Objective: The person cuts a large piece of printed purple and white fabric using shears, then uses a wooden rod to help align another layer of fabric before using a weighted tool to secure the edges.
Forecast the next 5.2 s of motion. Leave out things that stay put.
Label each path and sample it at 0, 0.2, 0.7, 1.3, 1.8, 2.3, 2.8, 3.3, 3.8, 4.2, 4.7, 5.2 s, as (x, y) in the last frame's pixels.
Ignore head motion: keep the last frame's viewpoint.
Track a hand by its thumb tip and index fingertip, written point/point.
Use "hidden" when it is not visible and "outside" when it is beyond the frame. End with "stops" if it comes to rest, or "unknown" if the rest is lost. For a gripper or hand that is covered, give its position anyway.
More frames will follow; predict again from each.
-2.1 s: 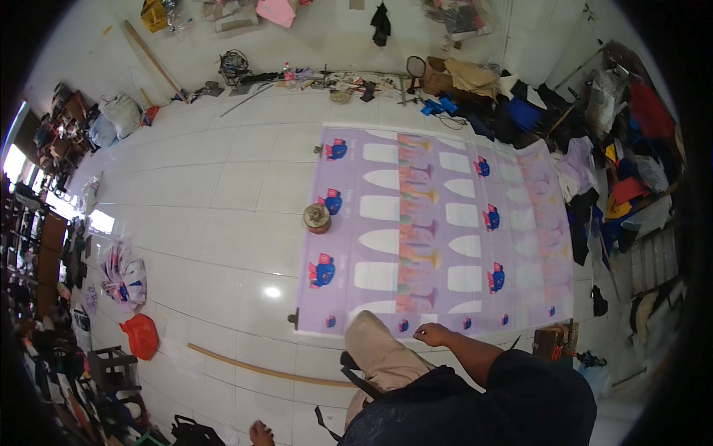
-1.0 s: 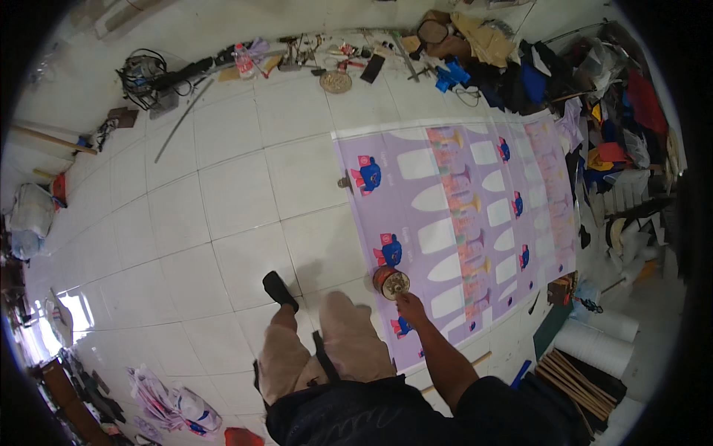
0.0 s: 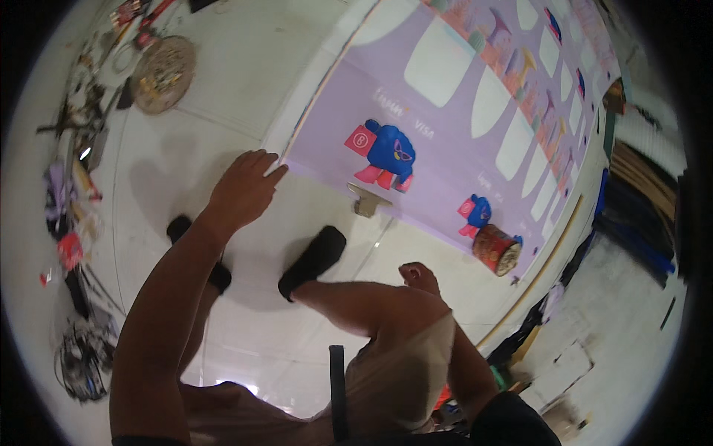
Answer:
purple and white printed fabric: (479, 100) (479, 100) (430, 145) (429, 140) (433, 129) (421, 133) (442, 111) (468, 88) (461, 81) (463, 87) (505, 59) (505, 59)
wide metal bulldog clip: (367, 202) (367, 202) (364, 197) (364, 195) (354, 195) (348, 192) (336, 188) stops
left hand: (268, 187)/(281, 164) (285, 176)/(299, 163) (286, 169)/(296, 163) (285, 167)/(291, 162) (291, 117)/(305, 92) (288, 115)/(302, 91) (288, 118)/(300, 92) (283, 109)/(284, 82) (274, 119)/(281, 93) (272, 118)/(273, 91) (273, 113)/(272, 82) (174, 303)/(166, 292)
right hand: (399, 269)/(404, 268) (368, 222)/(363, 232) (368, 207)/(360, 212) (364, 206)/(350, 208) (353, 210)/(342, 211) (347, 206)/(336, 208) (335, 201)/(321, 202) (391, 100)/(407, 86) (363, 37)/(388, 27) (356, 9)/(378, 4) (361, 122)/(361, 115) (325, 401)/(326, 389)

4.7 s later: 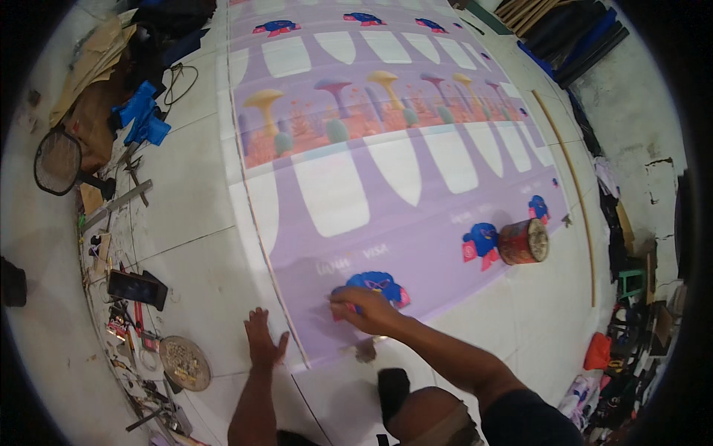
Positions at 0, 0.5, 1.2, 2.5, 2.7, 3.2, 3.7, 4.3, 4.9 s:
left hand: (284, 331)/(264, 311) outside outside (641, 195)/(634, 197) (644, 165)/(636, 165) (612, 218)/(610, 225) (599, 51)/(592, 53) (580, 45)/(578, 48) (580, 125)/(582, 134)
right hand: (336, 311)/(334, 302) outside outside (623, 358)/(620, 363) (625, 339)/(623, 342) (640, 172)/(639, 174) (600, 71)/(594, 70) (554, 15)/(549, 15) (493, 10)/(494, 14)

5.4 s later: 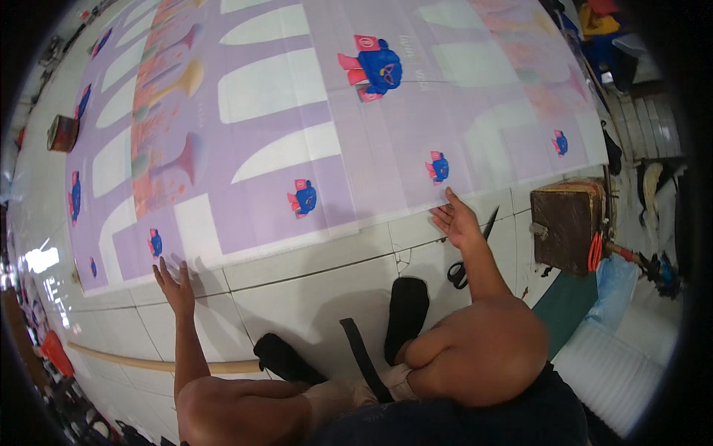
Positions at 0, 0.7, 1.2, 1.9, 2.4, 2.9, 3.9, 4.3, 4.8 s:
purple and white printed fabric: (312, 111) (322, 108) (321, 104) (316, 99) (283, 88) (275, 52) stops
long wooden rod: (156, 366) (156, 366) (156, 366) (156, 366) (156, 366) (156, 366) (87, 328) (91, 166) (180, 114)
left hand: (182, 264)/(161, 256) (192, 255)/(166, 248) (195, 258)/(171, 248) (200, 263)/(174, 251) (207, 260)/(179, 249) (207, 261)/(178, 252) (135, 322)/(136, 323) (206, 232)/(194, 223) (177, 245)/(157, 244)
right hand: (448, 187)/(442, 199) (441, 192)/(448, 204) (453, 181)/(449, 190) (445, 197)/(450, 208) (394, 221)/(400, 210) (369, 245)/(361, 217) (314, 254)/(293, 226) (242, 264)/(238, 224) (310, 181)/(305, 153)

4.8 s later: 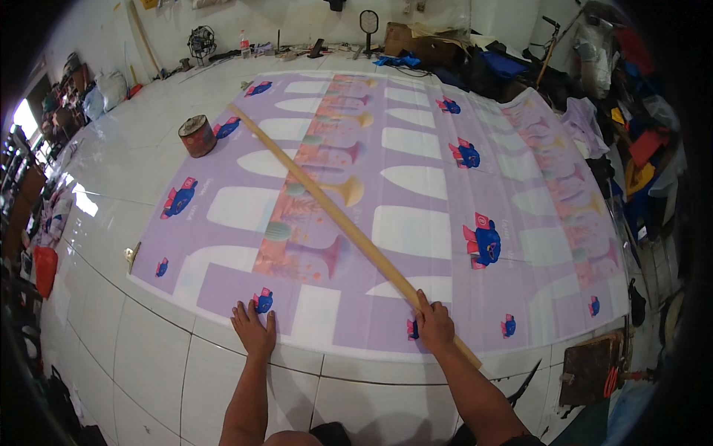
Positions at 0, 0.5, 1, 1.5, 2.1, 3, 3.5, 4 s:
long wooden rod: (340, 217) (387, 181) (449, 185) (490, 196) (333, 223) (492, 212) (243, 287) (263, 387)
left hand: (269, 315)/(249, 302) (269, 317)/(249, 303) (263, 318)/(244, 305) (230, 318)/(212, 312) (249, 324)/(231, 312) (241, 324)/(226, 314) (88, 369)/(75, 292) unknown
right hand: (417, 315)/(421, 293) (430, 266)/(437, 249) (478, 285)/(489, 271) (495, 300)/(506, 287) (392, 300)/(393, 281) (487, 326)/(499, 313) (360, 388)/(358, 367) (367, 371)/(354, 357)

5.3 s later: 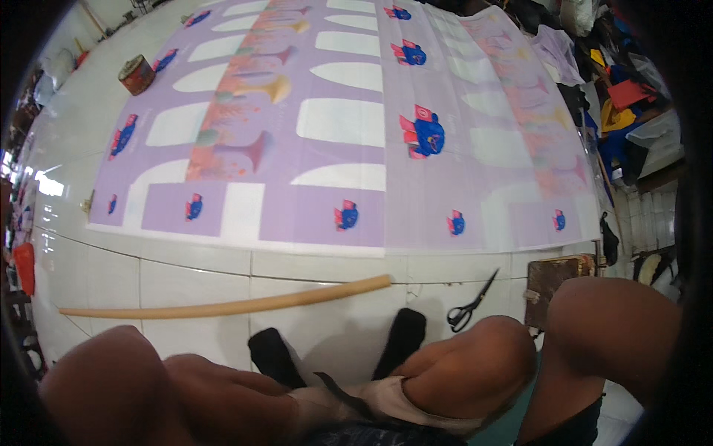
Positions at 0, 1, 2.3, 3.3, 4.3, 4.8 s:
long wooden rod: (223, 308) (223, 308) (121, 310) (126, 315) stops
large black shears: (471, 306) (471, 306) (471, 306) (475, 308) (443, 310) (391, 302)
left hand: (120, 253)/(119, 229) (170, 176)/(170, 189) (241, 149)/(237, 145) (257, 219)/(256, 203) (363, 270)/(368, 257) (368, 266)/(372, 251)
right hand: (439, 254)/(437, 245) (397, 228)/(395, 226) (209, 343)/(200, 330) (464, 306)/(477, 301) (424, 332)/(426, 333) (380, 335)/(382, 343)

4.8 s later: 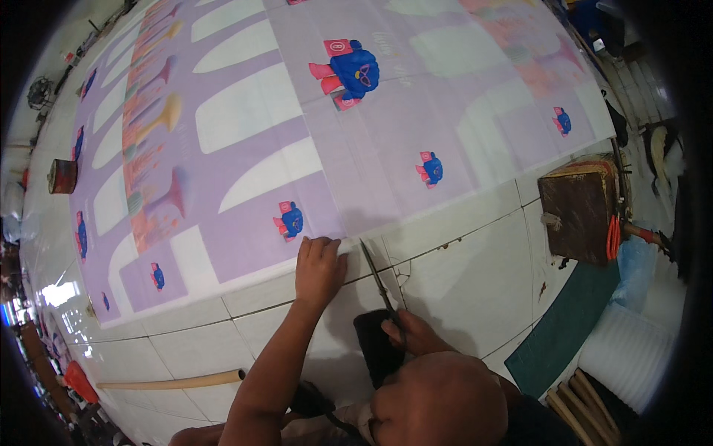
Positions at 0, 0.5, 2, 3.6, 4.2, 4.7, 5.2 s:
large black shears: (382, 292) (374, 287) (366, 284) (356, 250) (365, 248) (354, 239) (348, 232)
left hand: (343, 257)/(340, 239) (342, 254)/(339, 236) (345, 249)/(346, 243) (346, 254)/(345, 243) (364, 270)/(352, 237) (359, 271)/(351, 242) (359, 274)/(352, 242)
right hand: (385, 325)/(392, 328) (369, 316)/(378, 319) (362, 312)/(373, 317) (350, 276)/(367, 283) (362, 267)/(376, 284) (347, 263)/(365, 274) (342, 254)/(352, 269)

